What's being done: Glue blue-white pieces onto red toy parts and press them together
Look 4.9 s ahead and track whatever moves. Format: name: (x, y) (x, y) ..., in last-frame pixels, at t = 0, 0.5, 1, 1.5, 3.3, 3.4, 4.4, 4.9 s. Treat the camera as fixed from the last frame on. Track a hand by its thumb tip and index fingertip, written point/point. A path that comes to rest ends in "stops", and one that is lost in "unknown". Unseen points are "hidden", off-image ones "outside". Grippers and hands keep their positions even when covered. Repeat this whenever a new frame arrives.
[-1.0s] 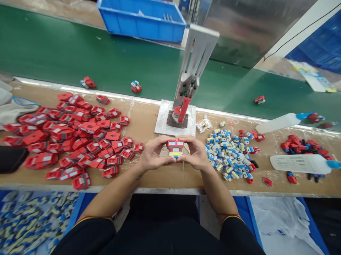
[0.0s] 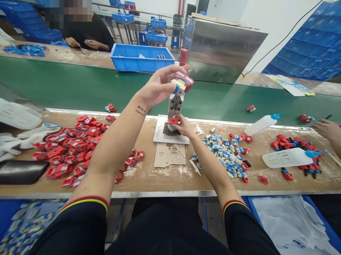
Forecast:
red toy with blue-white piece attached: (182, 83) (177, 89) (155, 123) (158, 128) hidden (174, 122) stops
red toy with blue-white piece attached: (174, 121) (208, 133) (205, 134) (199, 114) hidden hidden (244, 116) (244, 116)
red press lever handle: (183, 58) (183, 61) (182, 66) (182, 66) (178, 113) (178, 114) (178, 121) (181, 119)
left hand: (184, 84)/(182, 78) (179, 95)/(179, 81) (155, 130)/(152, 114) (161, 131)/(157, 123) unknown
right hand: (171, 126)/(173, 118) (214, 134)/(206, 130) (203, 136)/(206, 131) (197, 116)/(197, 111) (168, 115)/(163, 110) (167, 117)/(163, 113) (170, 122)/(182, 120) (172, 120)/(183, 119)

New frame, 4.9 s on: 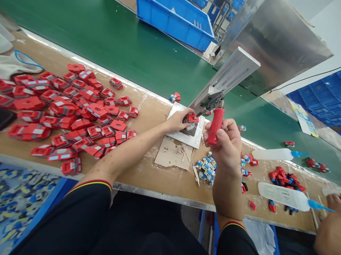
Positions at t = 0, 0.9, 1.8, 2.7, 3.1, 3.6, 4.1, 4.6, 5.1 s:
red toy part: hidden hidden hidden hidden hidden (154, 113) (175, 135) (178, 140) (181, 148)
thin wooden glue stick: hidden hidden hidden hidden hidden (184, 154) (185, 148) (203, 147) (192, 148)
red press lever handle: (215, 127) (210, 126) (209, 125) (201, 120) stops
left hand: (190, 125)/(194, 116) (188, 124)/(194, 115) (190, 124)/(195, 115) (190, 124)/(195, 115) (138, 111)/(143, 104) (159, 122)/(157, 107) (179, 139)/(175, 127) (183, 148)/(182, 140) (184, 154)/(188, 146)
right hand: (213, 130)/(220, 130) (185, 128)/(190, 125) (217, 124)/(214, 122) (196, 125)/(194, 120) (212, 143)/(209, 139) (183, 157)/(182, 154) (184, 148)/(180, 150) (208, 147)/(211, 151) (197, 147)/(199, 152)

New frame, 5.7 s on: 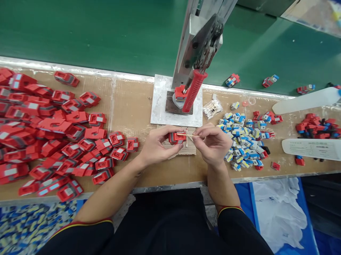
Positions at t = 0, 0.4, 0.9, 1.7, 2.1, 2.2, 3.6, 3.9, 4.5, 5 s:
red toy part: (177, 137) (176, 136) (171, 131) (170, 128) (174, 133) (175, 134) (173, 133) (169, 128) (162, 120) (174, 130)
blue-white toy piece: hidden hidden hidden hidden hidden hidden hidden hidden (242, 118) (235, 121)
thin wooden glue stick: (188, 135) (191, 134) (198, 130) (195, 131) (188, 135) (187, 135) (191, 133) (194, 132) (196, 141) (196, 141)
left hand: (182, 144)/(185, 132) (180, 142)/(184, 131) (176, 136)/(178, 127) (174, 133)/(176, 125) (179, 138)/(181, 130) (179, 138)/(181, 131) (178, 136)/(181, 130) (173, 133)/(173, 122) (170, 129)/(161, 112) (178, 140)/(172, 117)
right hand: (191, 135)/(197, 139) (195, 134)/(199, 139) (202, 130)/(205, 135) (199, 131)/(203, 135) (193, 133)/(199, 136) (190, 134)/(196, 137) (196, 132)/(202, 135) (196, 133)/(197, 136) (242, 121)/(241, 116) (238, 126)/(232, 109)

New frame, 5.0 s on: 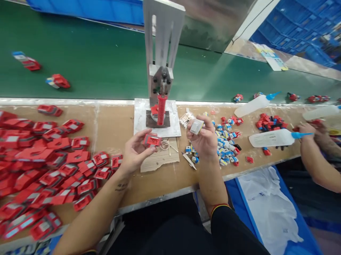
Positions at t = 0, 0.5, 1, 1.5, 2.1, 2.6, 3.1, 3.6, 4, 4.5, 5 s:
red toy with blue-white piece attached: (155, 110) (155, 110) (155, 110) (155, 110) (155, 110) (155, 110) (155, 110) (155, 110) (155, 110) (156, 113) (195, 112)
red toy part: (153, 140) (155, 141) (153, 142) (154, 145) (152, 141) (160, 149) (159, 151) (157, 151) (143, 138) (166, 140) (153, 21)
blue-white toy piece: (196, 126) (172, 141) (166, 143) (162, 148) (159, 148) (161, 159) (161, 162) (157, 161) (143, 148) (157, 153) (132, 35)
red press lever handle: (161, 110) (161, 110) (161, 110) (161, 110) (161, 110) (161, 110) (161, 110) (161, 110) (161, 110) (169, 111) outside
left hand: (156, 148)/(150, 131) (158, 149)/(153, 134) (159, 149)/(152, 138) (159, 154)/(151, 145) (163, 158)/(151, 138) (163, 170)/(156, 144) (162, 173)/(154, 145) (163, 174)/(154, 144) (152, 159)/(146, 134) (161, 174)/(164, 135) (137, 28)/(146, 19)
right hand: (197, 129)/(193, 118) (167, 149)/(167, 132) (159, 149)/(163, 139) (151, 156)/(158, 145) (159, 151)/(155, 139) (161, 170)/(159, 140) (163, 170)/(158, 144) (156, 166)/(156, 145) (165, 136)/(168, 118) (153, 117)/(154, 108) (181, 113)/(185, 104)

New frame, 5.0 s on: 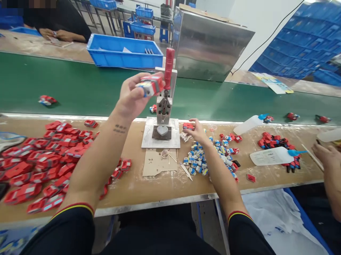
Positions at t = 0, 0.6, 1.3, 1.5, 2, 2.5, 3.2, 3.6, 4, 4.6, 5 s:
red toy with blue-white piece attached: (189, 127) (210, 120) stops
red toy part: (155, 83) (135, 134) (156, 123) (157, 124) (162, 125) stops
blue-white toy piece: (145, 89) (136, 141) hidden hidden hidden hidden hidden hidden hidden hidden hidden
red press lever handle: (169, 69) (169, 69) (168, 80) (169, 97) (170, 96) (165, 127) (161, 129) (162, 125) stops
left hand: (146, 90)/(154, 79) (139, 144)/(132, 132) (161, 130)/(155, 121) (161, 130)/(156, 122) (165, 130)/(163, 121) (164, 130)/(163, 122) (164, 131)/(163, 122) (164, 131)/(164, 122) (164, 131)/(164, 121) (109, 153)/(113, 145) (114, 163)/(125, 161)
right hand: (182, 129)/(185, 122) (193, 113)/(192, 106) (155, 86)/(157, 76) (155, 102)/(157, 93) (158, 102)/(158, 91) (163, 126)/(155, 121) (154, 135)/(165, 128) (155, 136)/(160, 132) (165, 133)/(167, 126) (173, 150)/(172, 147) (170, 153)/(168, 153)

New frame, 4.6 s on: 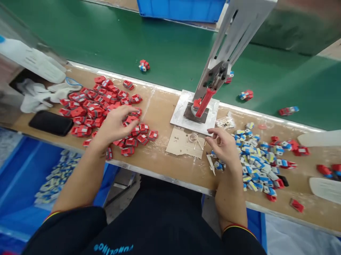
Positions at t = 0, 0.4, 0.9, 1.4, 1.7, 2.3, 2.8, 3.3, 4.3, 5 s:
red toy part: hidden (143, 130) (176, 124) (186, 135) (187, 139) (187, 139) (185, 137) (182, 131) (185, 135) (184, 135)
thin wooden glue stick: (200, 144) (200, 143) (192, 137) (207, 136) (196, 137) (195, 137) (199, 138) (195, 138) stops
left hand: (140, 119)/(145, 111) (143, 130)/(152, 131) (175, 127)/(177, 116) (191, 142)/(189, 130) (192, 145)/(190, 135) (192, 145)/(191, 136) (190, 142)/(188, 133) (187, 136)/(186, 128) (189, 141)/(190, 133) (188, 139)/(189, 132)
right hand: (205, 137)/(205, 133) (199, 139)/(196, 138) (193, 137)/(190, 138) (214, 134)/(216, 137) (203, 136)/(205, 138) (199, 136)/(200, 138) (204, 136)/(204, 139) (197, 137)/(195, 139) (196, 136)/(198, 139) (196, 137)/(198, 138)

